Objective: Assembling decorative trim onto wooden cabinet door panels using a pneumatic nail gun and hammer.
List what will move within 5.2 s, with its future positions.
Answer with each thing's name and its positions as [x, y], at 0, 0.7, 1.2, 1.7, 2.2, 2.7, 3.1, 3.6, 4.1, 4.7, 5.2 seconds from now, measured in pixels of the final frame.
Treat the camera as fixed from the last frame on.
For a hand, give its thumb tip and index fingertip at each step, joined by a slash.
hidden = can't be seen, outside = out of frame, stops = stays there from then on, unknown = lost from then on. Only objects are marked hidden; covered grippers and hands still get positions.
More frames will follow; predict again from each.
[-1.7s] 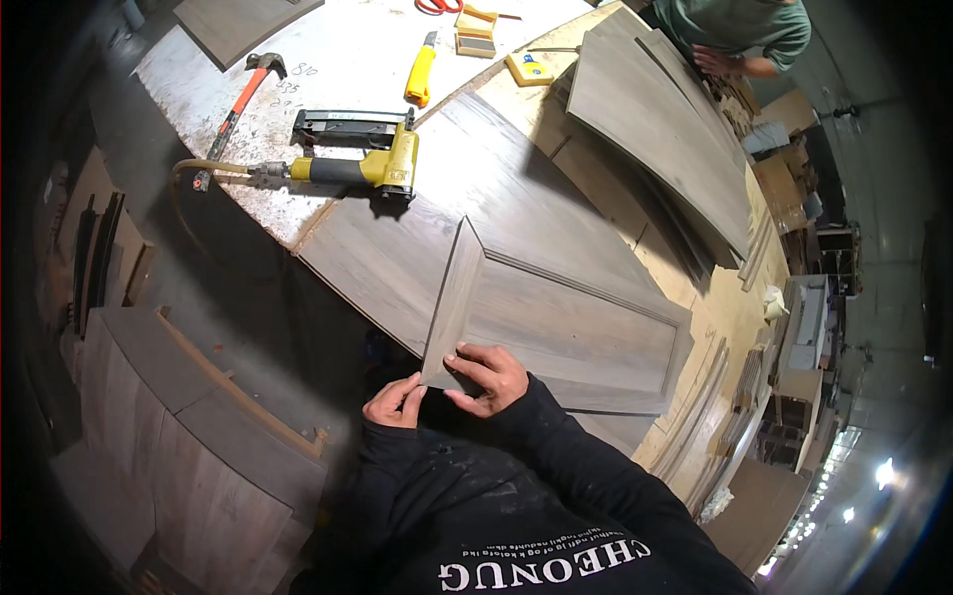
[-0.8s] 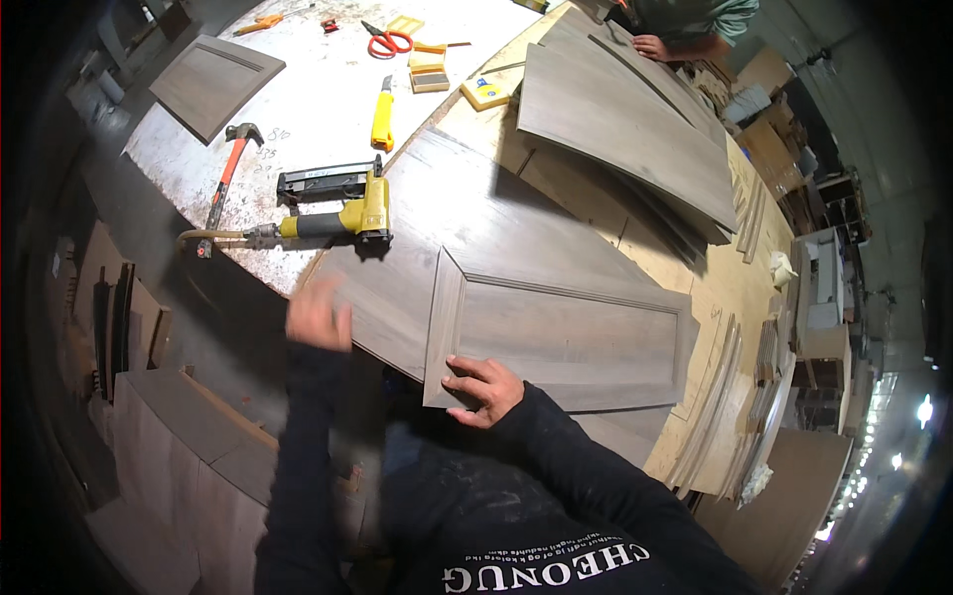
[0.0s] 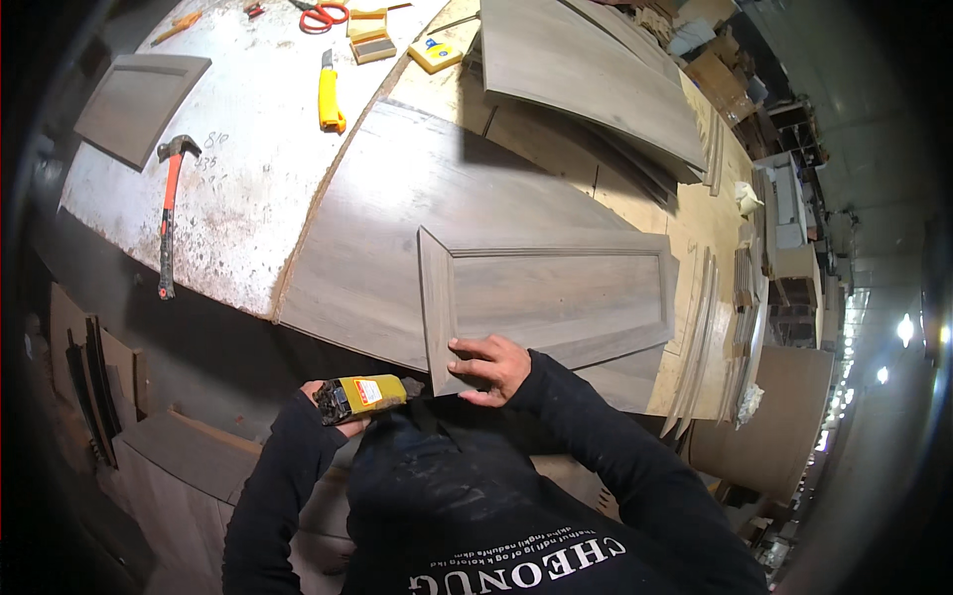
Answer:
grey wooden cabinet door with trim: [554, 305] [552, 301] [552, 301] [557, 304] [548, 298] [545, 303] [533, 292] [541, 276] stops
yellow pneumatic nail gun: [360, 397] [373, 400] [373, 400] [354, 392] [257, 200] stops
left hand: [363, 427]/[351, 395] [378, 426]/[367, 392] [380, 428]/[369, 393] [354, 410]/[343, 379] [389, 241]/[377, 199] [407, 378]/[396, 359] [417, 398]/[405, 375] [410, 398]/[407, 381] [408, 399]/[405, 382] [408, 400]/[405, 385] [407, 402]/[404, 391]
right hand: [470, 391]/[456, 367] [473, 389]/[459, 365] [474, 391]/[460, 364] [471, 389]/[459, 363] [555, 363]/[599, 353] [579, 333]/[614, 312] [441, 415]/[450, 365] [444, 411]/[443, 369] [443, 410]/[459, 374] [443, 412]/[445, 372] [444, 411]/[445, 373]

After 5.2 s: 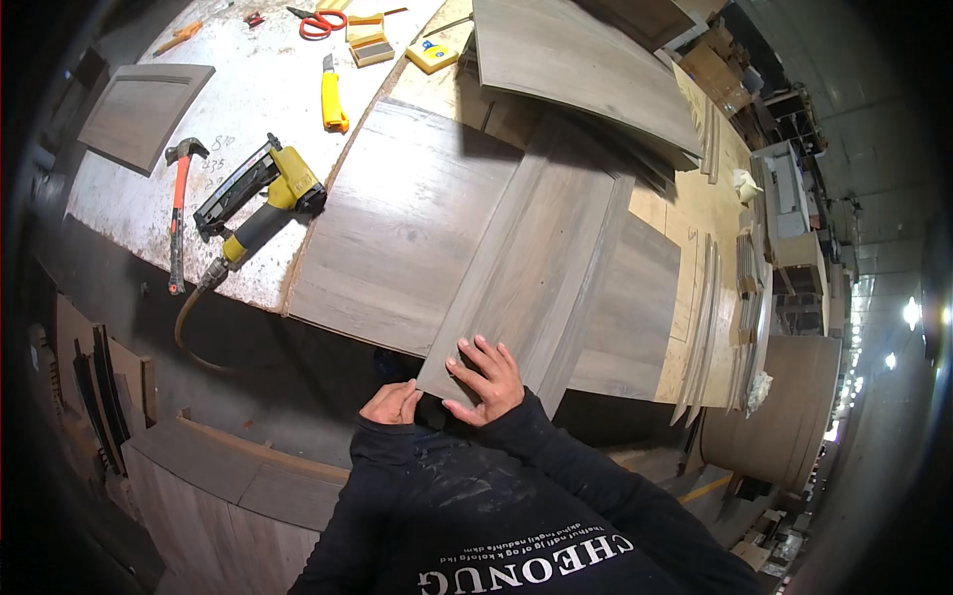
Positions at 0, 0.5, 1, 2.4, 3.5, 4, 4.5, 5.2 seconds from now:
grey wooden cabinet door with trim: [539, 262] [543, 260] [541, 267] [547, 268] [503, 271] [458, 274] [514, 275] [606, 251]
yellow pneumatic nail gun: [265, 198] [265, 198] [286, 253] [375, 387] [290, 194] stops
left hand: [415, 394]/[412, 382] [316, 279]/[305, 271] [288, 276]/[279, 241] [376, 414]/[367, 381] [375, 369]/[353, 347] [310, 368]/[324, 350] [303, 258]/[337, 247] [356, 131]/[350, 140]
right hand: [453, 402]/[452, 363] [472, 410]/[470, 372] [473, 410]/[469, 374] [476, 408]/[474, 371] [467, 410]/[471, 401] [527, 342]/[531, 295] [595, 317]/[599, 288] [706, 300]/[729, 287]

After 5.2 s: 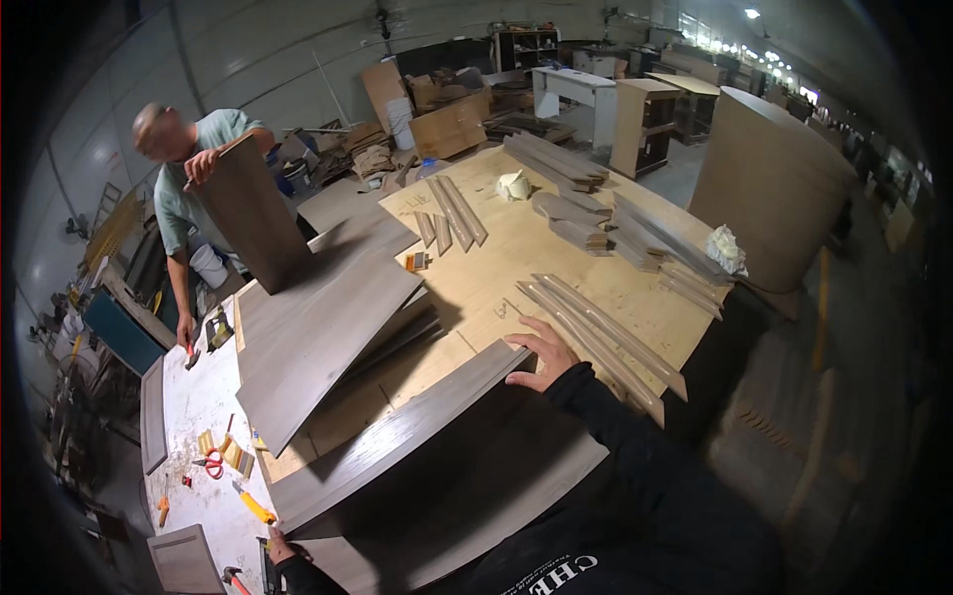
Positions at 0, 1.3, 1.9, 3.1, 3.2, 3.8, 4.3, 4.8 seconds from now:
grey wooden cabinet door with trim: [410, 454] [390, 466] [385, 460] [432, 505] [435, 499] [436, 504] [437, 502] [430, 494]
left hand: [263, 537]/[273, 535] [240, 550]/[236, 542] [255, 559]/[256, 537] [334, 591]/outside [334, 590]/outside outside/[331, 592] outside [346, 576]/[341, 578]
right hand: [492, 386]/[494, 349] [484, 350]/[471, 355] [508, 338]/[492, 347] [525, 428]/[531, 427] [527, 429]/[532, 428] [556, 462]/[548, 449] [556, 461]/[556, 451] [551, 455]/[551, 455]

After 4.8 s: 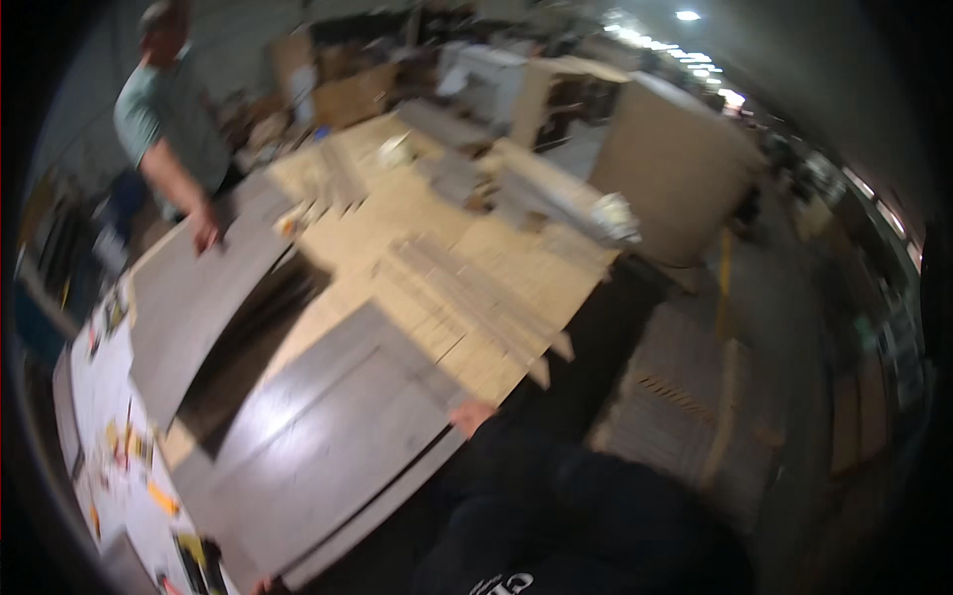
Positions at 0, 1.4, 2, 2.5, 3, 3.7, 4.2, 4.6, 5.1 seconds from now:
grey wooden cabinet door with trim: [335, 458] [354, 452] [337, 464] [334, 462] [340, 475] [341, 470] [337, 467] [327, 476] [320, 477]
left hand: [266, 550]/[261, 552] [271, 587]/[269, 590] [283, 591]/outside [276, 586]/[281, 591] [242, 577]/[243, 577] [282, 581]/[284, 583] [265, 579]/[267, 584] [283, 572]/[280, 577] [226, 577]/[210, 568]
right hand: [453, 419]/[454, 420] [447, 425]/[452, 419] [458, 424]/[461, 419] [467, 411]/[472, 411] [403, 390]/[410, 388] [433, 376]/[435, 371] [382, 404]/[390, 401] [291, 553]/[285, 544] [287, 572]/[282, 567]

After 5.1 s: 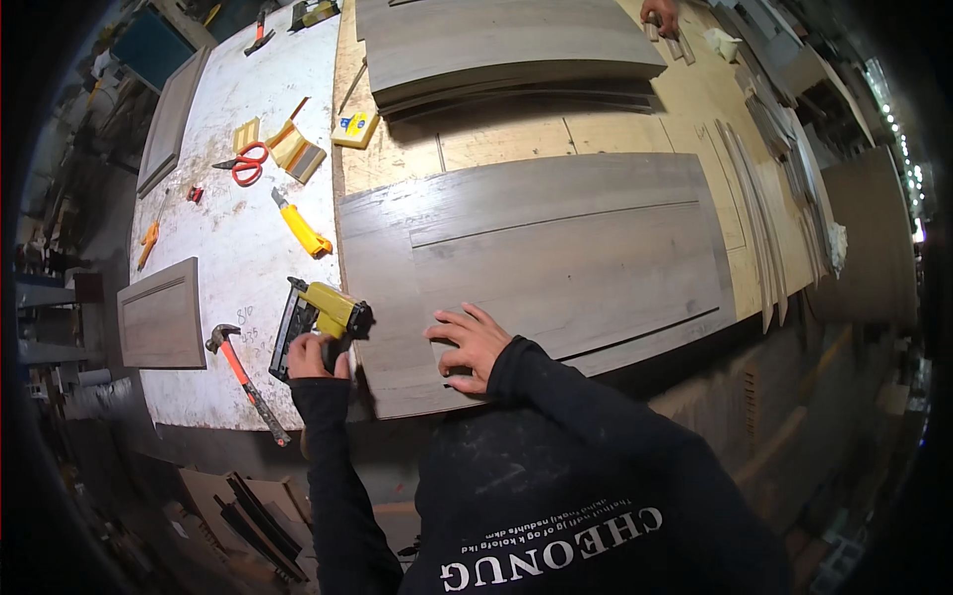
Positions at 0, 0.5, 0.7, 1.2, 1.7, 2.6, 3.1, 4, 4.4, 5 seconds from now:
yellow pneumatic nail gun: [322, 324] [328, 349] [372, 398] [411, 403] [411, 402] [409, 399] [409, 398] [413, 409] [413, 408] [368, 407]
left hand: [342, 357]/[327, 340] [335, 373]/[324, 346] [362, 430]/[360, 402] [398, 435]/[388, 417] [398, 437]/[386, 407] [389, 431]/[383, 402] [386, 428]/[382, 397] [395, 440]/[383, 414] [392, 437]/[383, 414] [365, 435]/[353, 410]
right hand: [458, 380]/[454, 371] [456, 383]/[449, 370] [472, 364]/[462, 345] [508, 307]/[506, 293] unknown

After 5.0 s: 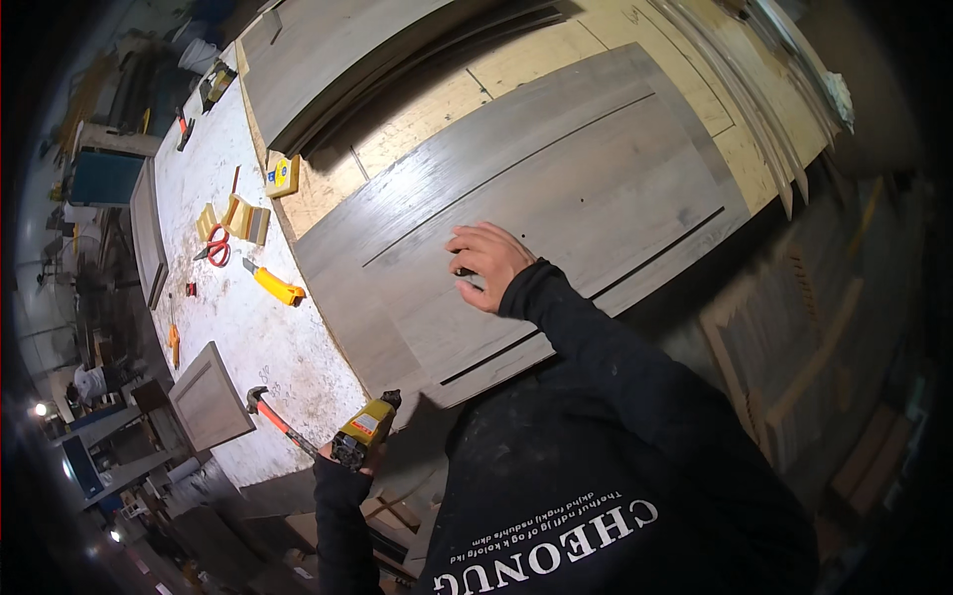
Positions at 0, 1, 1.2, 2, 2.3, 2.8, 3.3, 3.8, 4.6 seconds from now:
yellow pneumatic nail gun: [366, 428] [323, 292] [327, 291] [331, 307] [330, 312] [329, 312] [329, 312] [319, 307] [332, 318]
left hand: [381, 450]/[367, 430] [328, 313]/[319, 296] [338, 312]/[327, 298] [342, 310]/[334, 312] [343, 313]/[336, 315] [342, 316]/[333, 314] [344, 314]/[337, 315] [333, 308]/[326, 307] [350, 323]/[338, 319]
right hand: [467, 283]/[461, 270] [467, 274]/[460, 227] [468, 278]/[459, 230] [466, 306]/[477, 301] stops

